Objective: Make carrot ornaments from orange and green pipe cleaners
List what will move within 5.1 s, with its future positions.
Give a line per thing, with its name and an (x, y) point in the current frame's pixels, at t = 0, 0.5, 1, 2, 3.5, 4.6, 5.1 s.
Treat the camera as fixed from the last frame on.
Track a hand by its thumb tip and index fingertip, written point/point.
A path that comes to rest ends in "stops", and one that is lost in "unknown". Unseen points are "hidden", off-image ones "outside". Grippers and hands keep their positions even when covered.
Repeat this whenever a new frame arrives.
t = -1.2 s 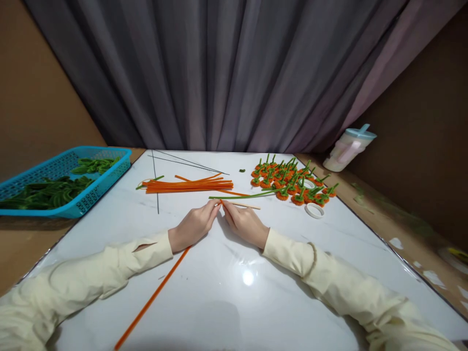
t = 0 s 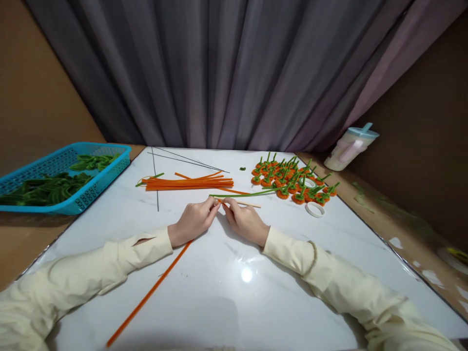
long orange pipe cleaner: (166, 273) (166, 272) (168, 270) (167, 268) (153, 258) (150, 258) (147, 251)

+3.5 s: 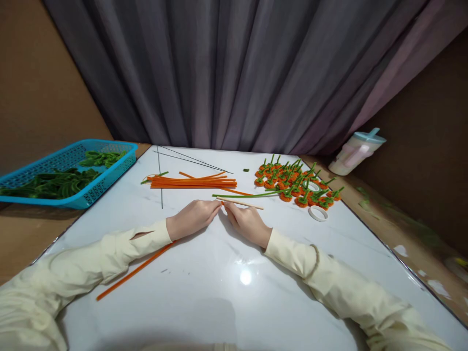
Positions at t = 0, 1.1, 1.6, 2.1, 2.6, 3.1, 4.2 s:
long orange pipe cleaner: (156, 254) (153, 255) (150, 247) (149, 244) stops
left hand: (219, 208)/(220, 210) (216, 210)/(221, 209) (214, 210)/(219, 212) (215, 209)/(218, 213) (215, 209)/(218, 210) (214, 211)/(216, 214) (216, 214)/(210, 216)
right hand: (229, 211)/(224, 205) (228, 213)/(225, 210) (225, 210)/(219, 202) (224, 211)/(220, 202) (225, 210)/(220, 203) (227, 211)/(222, 211) (223, 215)/(222, 215)

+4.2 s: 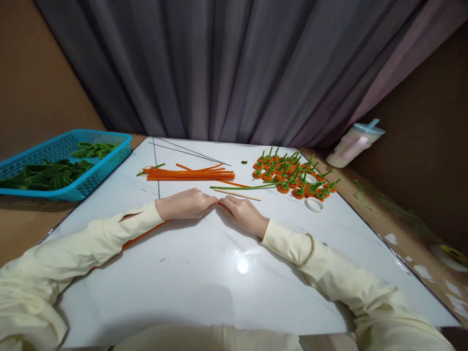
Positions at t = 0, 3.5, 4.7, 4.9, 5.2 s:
long orange pipe cleaner: (146, 234) (205, 220) (216, 220) (222, 219) (224, 208)
left hand: (214, 205)/(208, 208) (208, 178)/(212, 186) (225, 219)/(215, 221) (226, 218)/(218, 221) (226, 209)/(214, 218)
right hand: (221, 207)/(220, 206) (220, 216)/(221, 217) (227, 223)/(230, 226) (230, 222)/(232, 225) (240, 212)/(233, 214)

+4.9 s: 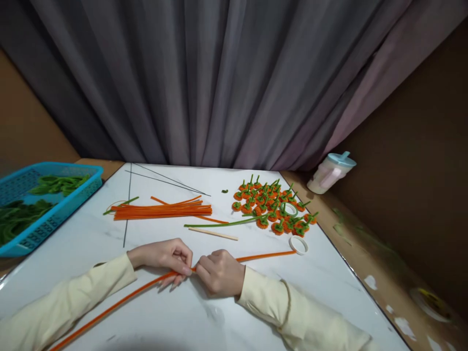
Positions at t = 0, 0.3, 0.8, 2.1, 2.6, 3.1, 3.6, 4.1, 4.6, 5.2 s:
long orange pipe cleaner: (189, 271) (190, 260) (231, 234) (145, 180) (154, 196) (148, 182) (142, 173) (157, 190) (158, 193) (163, 180)
wooden skewer: (213, 234) (213, 234) (213, 234) hidden hidden (206, 246) (206, 245) (201, 244) (202, 247) (227, 196)
left hand: (190, 274)/(182, 277) (189, 265)/(176, 275) (171, 290)/(161, 298) (193, 220)/(190, 234) (199, 241)/(196, 243) (199, 238)/(192, 249) (196, 241)/(194, 245) (196, 235)/(183, 250) (199, 234)/(185, 254) (204, 210)/(207, 200)
right hand: (199, 273)/(201, 275) (209, 262)/(202, 263) unknown

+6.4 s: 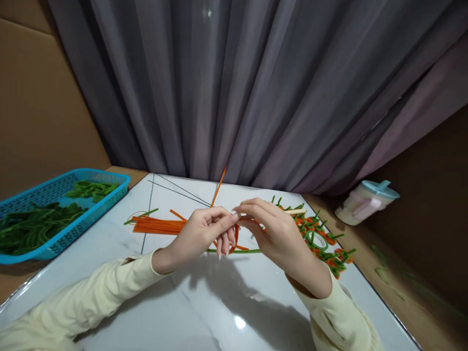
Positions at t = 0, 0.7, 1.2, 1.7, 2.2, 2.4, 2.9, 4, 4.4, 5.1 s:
long orange pipe cleaner: (216, 196) (224, 248) (219, 243) (223, 246) (221, 239) (223, 237) (230, 219) (240, 217) (260, 248) (237, 216)
wooden skewer: (272, 214) (269, 211) (258, 200) (259, 214) (257, 204) (256, 203) (254, 205) (250, 239) (249, 241) (256, 232)
left hand: (240, 215)/(234, 234) (237, 213)/(231, 230) (233, 204)/(228, 215) (234, 206)/(227, 223) (228, 197)/(226, 212) (224, 198)/(225, 205) (223, 203)/(228, 200) (220, 218)/(234, 224) (218, 226)/(236, 234) (231, 206)/(224, 216)
right hand: (243, 216)/(236, 216) (244, 218)/(234, 215) (251, 213)/(249, 207) (236, 218)/(229, 211) (241, 220)/(241, 224) (223, 223)/(221, 220) (226, 224)/(237, 240) (256, 216)/(247, 226) (235, 218)/(241, 234) (250, 220)/(240, 222)

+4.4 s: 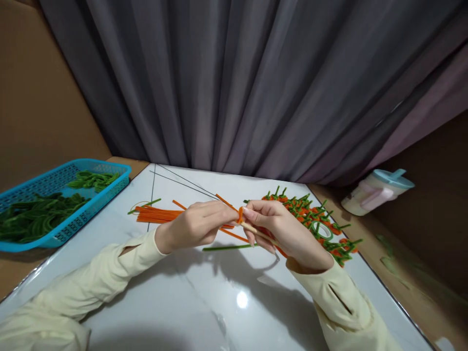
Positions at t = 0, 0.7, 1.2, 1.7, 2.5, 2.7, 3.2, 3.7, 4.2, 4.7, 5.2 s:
long orange pipe cleaner: (267, 239) (242, 206) (235, 207) (229, 207) (236, 217) (250, 220) (278, 236) (240, 214) (238, 213) (291, 246) (296, 249)
wooden skewer: (256, 232) (263, 222) (262, 225) (261, 225) (253, 229) (267, 248) (267, 235) (266, 245) (255, 245) (253, 260) (254, 267)
left hand: (223, 216)/(241, 225) (236, 195)/(229, 206) (234, 197)/(221, 218) (234, 201)/(220, 224) (236, 214)/(228, 230) (244, 234)/(237, 247) (235, 215)/(226, 230) (240, 216)/(233, 231) (237, 226)/(234, 233) (227, 252)/(228, 257) (224, 265)/(232, 261)
right hand: (240, 209)/(247, 225) (256, 210)/(245, 212) (247, 212)/(240, 206) (243, 215)/(236, 206) (237, 217)/(240, 229) (239, 211)/(243, 223) (257, 206)/(248, 207) (247, 215)/(241, 224) (246, 216)/(237, 208) (230, 257)/(233, 257) (233, 264)/(228, 259)

